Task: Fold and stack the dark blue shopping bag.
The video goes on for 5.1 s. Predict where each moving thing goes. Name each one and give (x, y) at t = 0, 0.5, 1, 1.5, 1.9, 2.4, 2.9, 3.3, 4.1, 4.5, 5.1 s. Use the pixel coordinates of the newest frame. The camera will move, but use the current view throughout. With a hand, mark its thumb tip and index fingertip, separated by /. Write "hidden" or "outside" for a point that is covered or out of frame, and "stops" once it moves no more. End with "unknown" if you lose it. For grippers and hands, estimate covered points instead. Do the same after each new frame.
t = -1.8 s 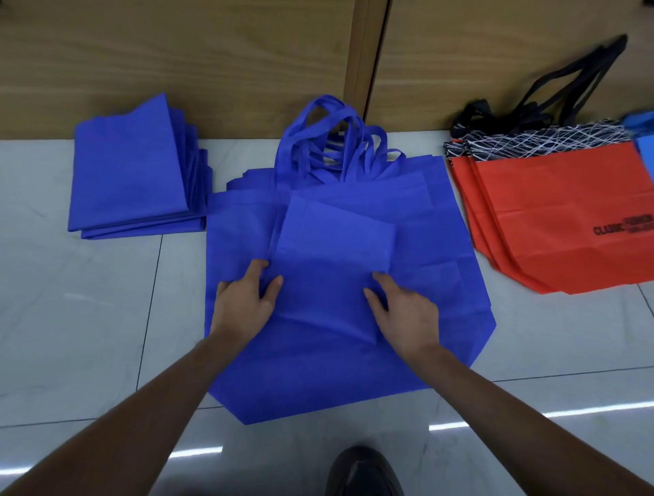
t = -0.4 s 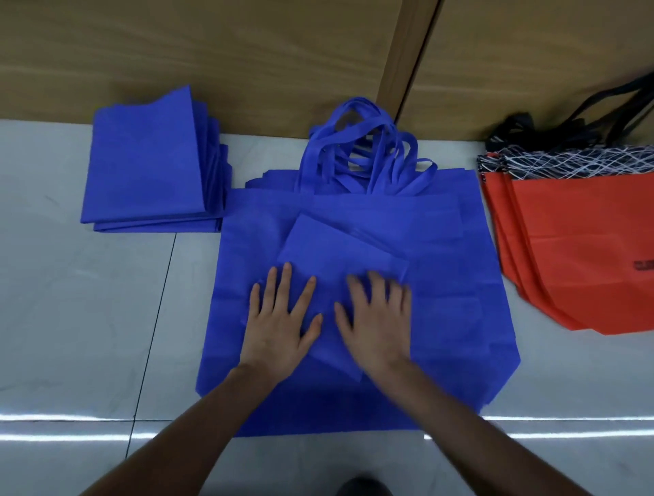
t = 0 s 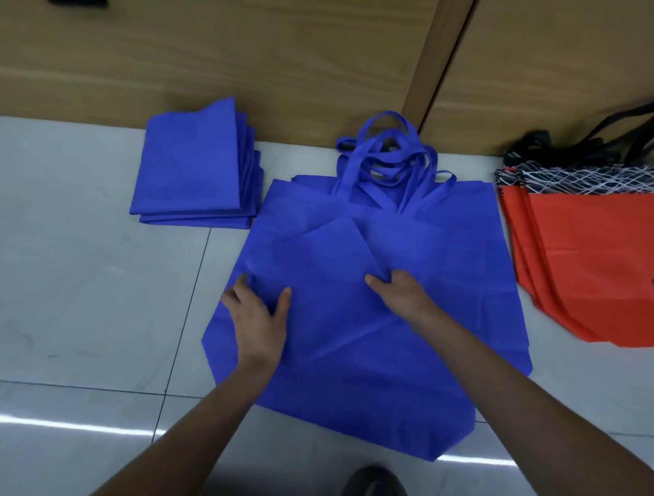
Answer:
dark blue shopping bag: (319, 286) (226, 186) (202, 162) (201, 164) (188, 155) stops
dark blue shopping bag: (363, 343) (363, 343) (363, 343) (363, 343) (363, 343) (349, 333) (368, 341) (374, 356) (397, 336) (414, 323) (420, 292)
left hand: (288, 288)/(250, 276) (176, 196)/(144, 186) (158, 173)/(143, 170) (150, 174)/(151, 189) (175, 198)/(156, 173) (249, 301)/(225, 293) (230, 311)/(234, 296) (245, 305)/(259, 298) (353, 383)/(375, 348) (370, 356)/(370, 347) (308, 280)/(302, 275)
right hand: (365, 273)/(382, 279) (280, 191)/(279, 192) (241, 169)/(267, 145) (236, 171)/(263, 153) (274, 197)/(282, 168) (340, 354)/(336, 336) (487, 374)/(449, 323) (470, 379)/(455, 339) (495, 381)/(466, 327) (486, 335)/(496, 356) (529, 288)/(522, 288)

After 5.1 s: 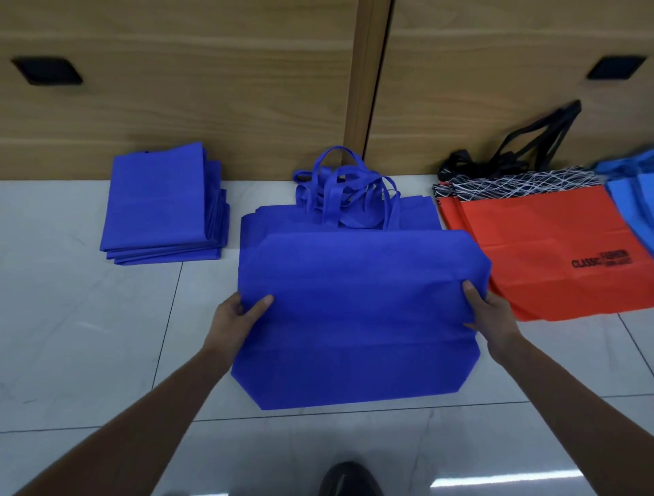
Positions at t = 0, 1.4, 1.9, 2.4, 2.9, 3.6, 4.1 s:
dark blue shopping bag: (358, 286) (345, 312) (349, 312) (355, 305) (359, 297) (360, 300) (373, 281)
left hand: (272, 294)/(267, 292) (318, 297)/(304, 273) (322, 299)/(308, 269) (321, 294)/(310, 265) (316, 254)/(304, 242) (298, 297)/(330, 273) (325, 301)/(328, 281)
right hand: (464, 279)/(461, 280) (369, 294)/(380, 281) (380, 235)/(386, 238) (374, 343)/(364, 319) (387, 344)/(363, 321) (417, 333)/(392, 315) (407, 312)/(404, 312)

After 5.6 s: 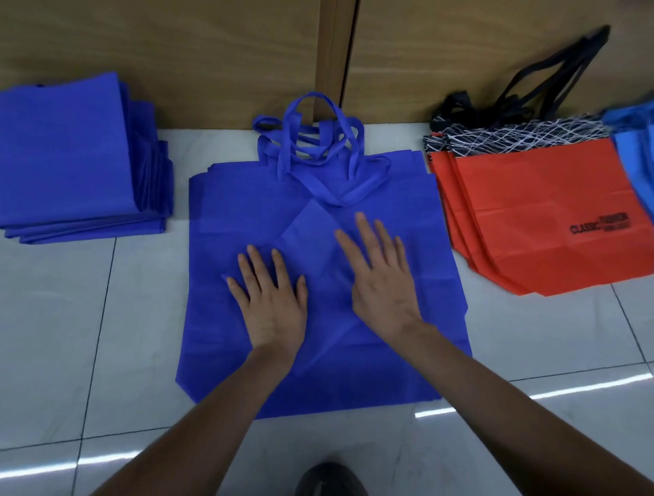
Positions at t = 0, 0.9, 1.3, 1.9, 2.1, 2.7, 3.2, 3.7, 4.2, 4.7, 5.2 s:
dark blue shopping bag: (312, 284) (306, 287) (258, 253) (63, 145) (86, 158) (80, 151) (63, 138) stops
dark blue shopping bag: (337, 373) (337, 373) (337, 373) (337, 373) (337, 373) (337, 373) (337, 373) (311, 318) (322, 300) (326, 287) (333, 297)
left hand: (299, 277)/(271, 258) (309, 306)/(283, 279) (200, 279)/(187, 254) outside (30, 168)/(9, 145) (48, 170)/(2, 143) (124, 234)/(113, 216) (246, 399)/(253, 361) (227, 382)/(232, 325) (187, 276)/(200, 285) (218, 291)/(201, 286)
right hand: (360, 283)/(346, 235) (344, 279)/(358, 257) (316, 251)/(331, 222) (124, 143)/(132, 96) (116, 162)/(97, 125) (91, 160)/(95, 127) (241, 217)/(236, 185) (300, 430)/(293, 351) (430, 321)/(425, 311) (447, 307)/(443, 282) (449, 271)/(455, 283)

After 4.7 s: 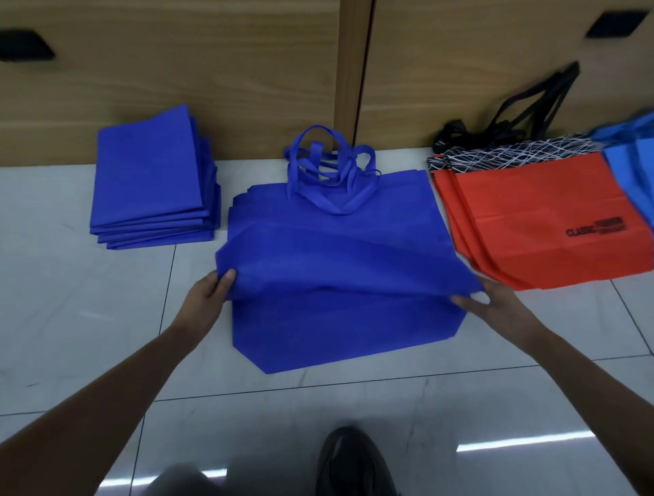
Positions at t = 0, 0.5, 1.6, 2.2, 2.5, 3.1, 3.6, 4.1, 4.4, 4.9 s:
dark blue shopping bag: (342, 261) (347, 278) (341, 285) (342, 297) (339, 293) (340, 295) (338, 272) (340, 261) (330, 250) (332, 268)
left hand: (234, 269)/(242, 277) (256, 284)/(241, 281) (325, 288)/(307, 248) (316, 293)/(303, 252) (317, 291)/(304, 254) (316, 292)/(303, 251) (327, 279)/(303, 246) (282, 269)/(265, 234) (265, 261)/(248, 283) (306, 233)/(288, 232)
right hand: (449, 295)/(445, 274) (450, 267)/(457, 278) (365, 247)/(369, 222) (382, 180)/(380, 177) (379, 184)/(386, 171) (366, 212)/(388, 194) (350, 260)/(354, 255) (345, 293)/(347, 275) (373, 286)/(342, 247) (376, 290)/(345, 268)

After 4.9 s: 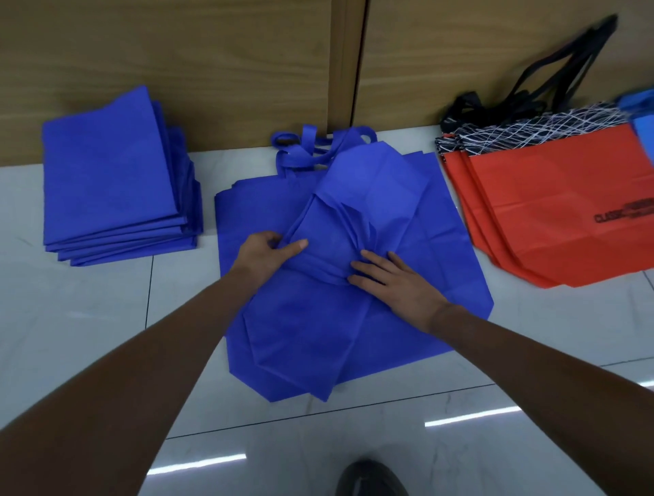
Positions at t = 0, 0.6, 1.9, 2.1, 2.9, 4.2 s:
dark blue shopping bag: (332, 266) (325, 303) (336, 257) (313, 295) (306, 291) outside
left hand: (304, 237)/(282, 234) (264, 286)/(273, 287) (298, 267)/(288, 265) (274, 284)/(264, 265) (305, 292)/(278, 265) outside
right hand: (385, 294)/(349, 273) (376, 327)/(343, 295) (384, 258)/(409, 218) (322, 295)/(313, 273) (323, 284)/(325, 252) outside/(20, 271)

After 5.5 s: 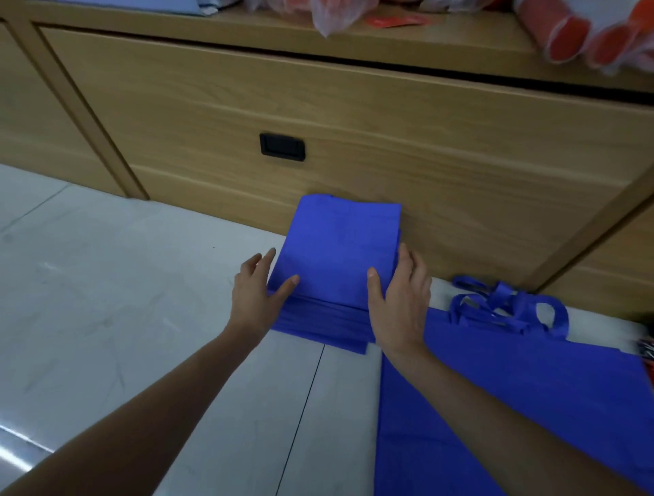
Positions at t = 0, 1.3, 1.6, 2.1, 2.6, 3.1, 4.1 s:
dark blue shopping bag: (516, 430) (516, 430) (506, 450) (510, 435) (503, 418) (508, 424) (481, 444)
left hand: (295, 274)/(271, 245) outside outside (387, 478)/(411, 465) (415, 419)/(406, 419) (418, 427)/(394, 423) (492, 490)/(462, 422)
right hand: (373, 268)/(401, 244) outside outside outside outside outside (561, 493)/(571, 450)

